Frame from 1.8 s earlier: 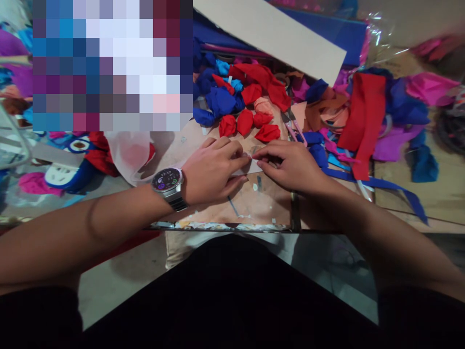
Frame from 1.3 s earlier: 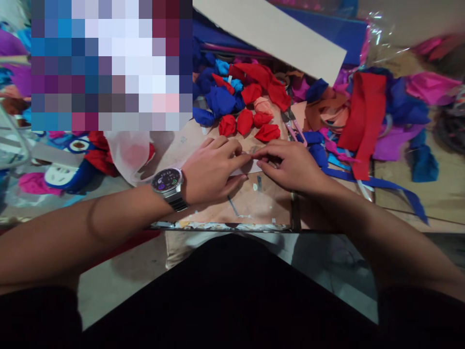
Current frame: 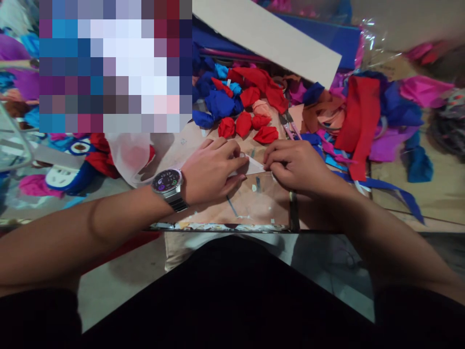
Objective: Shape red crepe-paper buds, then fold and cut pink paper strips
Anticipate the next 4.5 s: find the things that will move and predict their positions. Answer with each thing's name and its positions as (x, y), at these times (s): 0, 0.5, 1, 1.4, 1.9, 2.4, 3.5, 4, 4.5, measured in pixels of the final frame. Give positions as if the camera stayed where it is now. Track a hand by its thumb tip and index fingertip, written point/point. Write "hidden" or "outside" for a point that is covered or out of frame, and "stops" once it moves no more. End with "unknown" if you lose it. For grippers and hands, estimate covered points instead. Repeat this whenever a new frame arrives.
pale pink crepe-paper strip: (254, 167) (253, 169) (249, 171) (249, 171) (246, 170) (244, 165) (247, 162) stops
left hand: (243, 175)/(247, 164) (241, 168)/(247, 160) (238, 163)/(241, 159) (240, 163)/(244, 155) (237, 157)/(239, 156) (237, 157)/(239, 155) (244, 154)/(243, 156) (245, 151)/(243, 158) (246, 155)/(243, 157)
right hand: (272, 163)/(264, 171) (259, 165)/(255, 164) (258, 167)/(249, 167) (257, 168)/(246, 171) (256, 168)/(245, 171) (256, 167)/(247, 168) (255, 163)/(250, 150) (254, 164)/(250, 151) (254, 161)/(250, 156)

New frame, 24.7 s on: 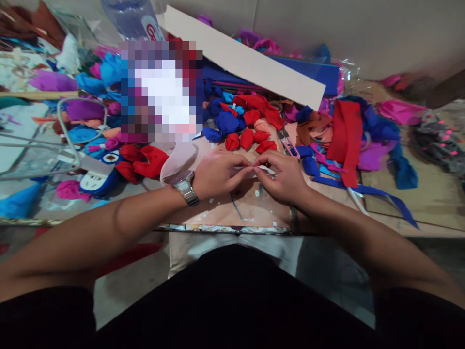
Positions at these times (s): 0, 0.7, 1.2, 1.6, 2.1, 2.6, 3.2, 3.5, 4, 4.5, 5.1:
left hand: (254, 170)/(251, 171) (249, 168)/(248, 170) (249, 170)/(249, 172) (244, 172)/(248, 172) (238, 170)/(247, 171) (246, 167)/(246, 171) (249, 167)/(247, 170) (248, 168)/(246, 172) (250, 171)/(246, 174) (248, 166)/(246, 172) (251, 169)/(249, 170)

